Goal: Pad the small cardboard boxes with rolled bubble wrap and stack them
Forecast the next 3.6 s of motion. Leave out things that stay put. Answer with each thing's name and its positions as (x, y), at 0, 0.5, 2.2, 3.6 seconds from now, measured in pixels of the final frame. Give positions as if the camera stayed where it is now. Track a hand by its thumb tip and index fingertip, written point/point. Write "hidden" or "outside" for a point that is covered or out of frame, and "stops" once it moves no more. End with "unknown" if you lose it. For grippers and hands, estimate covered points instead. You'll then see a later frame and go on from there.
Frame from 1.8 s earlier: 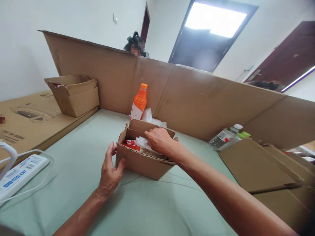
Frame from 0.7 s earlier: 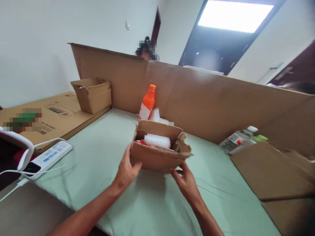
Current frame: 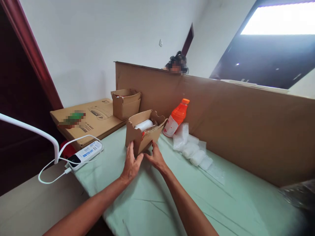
small cardboard box with red and white contents: (144, 133) (138, 117) (135, 116) (135, 116)
left hand: (141, 153)/(134, 140) (134, 134)/(132, 128) (169, 234)/(184, 223) outside/(191, 220)

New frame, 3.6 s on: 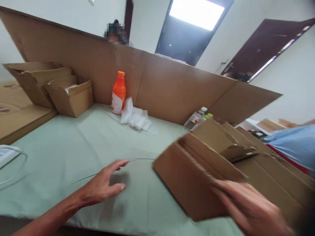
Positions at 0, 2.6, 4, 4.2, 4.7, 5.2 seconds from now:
bubble wrap piece: hidden (160, 153) (151, 181) (152, 190) (152, 185) (149, 186)
left hand: (124, 186)/(129, 163) (97, 150)/(92, 149) (122, 205)/(126, 176) (134, 208)/(144, 183) (137, 198)/(143, 177) (135, 202)/(144, 186)

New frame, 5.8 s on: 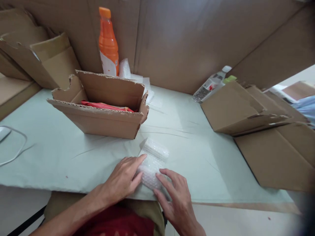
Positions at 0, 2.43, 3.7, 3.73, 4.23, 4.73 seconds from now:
cardboard box with red snack packets: (104, 108) (104, 106) (121, 107) (128, 108) (105, 114) (105, 106)
bubble wrap piece: (152, 165) (135, 81) (107, 88) stops
left hand: (139, 171)/(148, 157) (74, 125)/(64, 109) (98, 125)/(86, 109) (101, 127)/(88, 110) (79, 147)/(61, 133) (83, 134)/(54, 109)
right hand: (157, 186)/(153, 176) (143, 90)/(140, 85) (137, 123)/(141, 119) (140, 123)/(144, 119) (120, 118)/(126, 106) (121, 122)/(126, 111)

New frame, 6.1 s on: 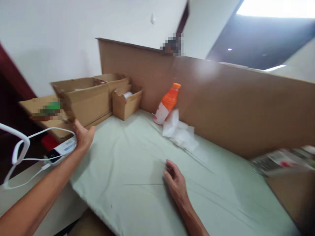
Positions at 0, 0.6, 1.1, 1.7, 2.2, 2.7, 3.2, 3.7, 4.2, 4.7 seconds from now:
cardboard box with red snack packets: (85, 103) (109, 108) (109, 108) (109, 108) (109, 108) (109, 108) hidden hidden hidden hidden
cardboard box with white carton: (295, 200) (295, 200) outside outside outside (181, 159) (164, 145) (167, 147) (168, 148) (169, 149)
bubble wrap piece: hidden hidden hidden hidden hidden hidden hidden (216, 190) (205, 206) (217, 218)
left hand: (95, 126)/(79, 118) (162, 168)/(162, 158) unknown
right hand: (165, 171)/(165, 162) (152, 225)/(150, 203) outside outside outside (208, 180)/(192, 169) (191, 146)/(188, 140) (222, 202)/(223, 203) (213, 197)/(212, 188) outside

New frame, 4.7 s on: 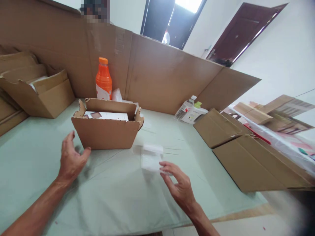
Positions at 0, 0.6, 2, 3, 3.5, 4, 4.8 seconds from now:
bubble wrap piece: (153, 159) (153, 189) (152, 175) (153, 184) (151, 193) (149, 187) (137, 194)
right hand: (163, 172)/(161, 171) (154, 181)/(150, 183) (158, 193)/(158, 181) (161, 203)/(157, 196) (158, 203)/(154, 194) (154, 192)/(151, 184) (143, 197)/(141, 183)

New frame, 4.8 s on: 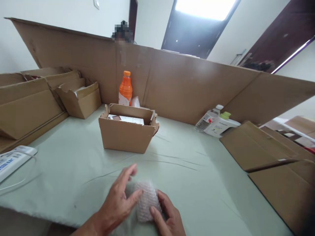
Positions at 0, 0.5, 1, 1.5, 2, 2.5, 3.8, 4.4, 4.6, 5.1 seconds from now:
cardboard box with white carton: (128, 130) (130, 129) (127, 128) (125, 126) (122, 123) (136, 131) (71, 117) (71, 117) hidden hidden
bubble wrap piece: (147, 201) (150, 181) (136, 119) (137, 122) (130, 113) (130, 113) hidden hidden hidden hidden
left hand: (136, 184)/(135, 163) (107, 133)/(108, 121) (105, 137)/(109, 127) (107, 137)/(110, 128) (108, 138)/(100, 122) (114, 149)/(105, 132) (65, 147)/(58, 137) (89, 164)/(90, 159) (121, 161)/(120, 157) outside
right hand: (153, 207)/(151, 192) (169, 184)/(166, 170) (155, 116)/(159, 119) (148, 124)/(146, 126) (160, 117)/(158, 115) (145, 138)/(147, 137) (78, 137)/(75, 132) (129, 207)/(126, 187) (149, 215)/(146, 201) outside

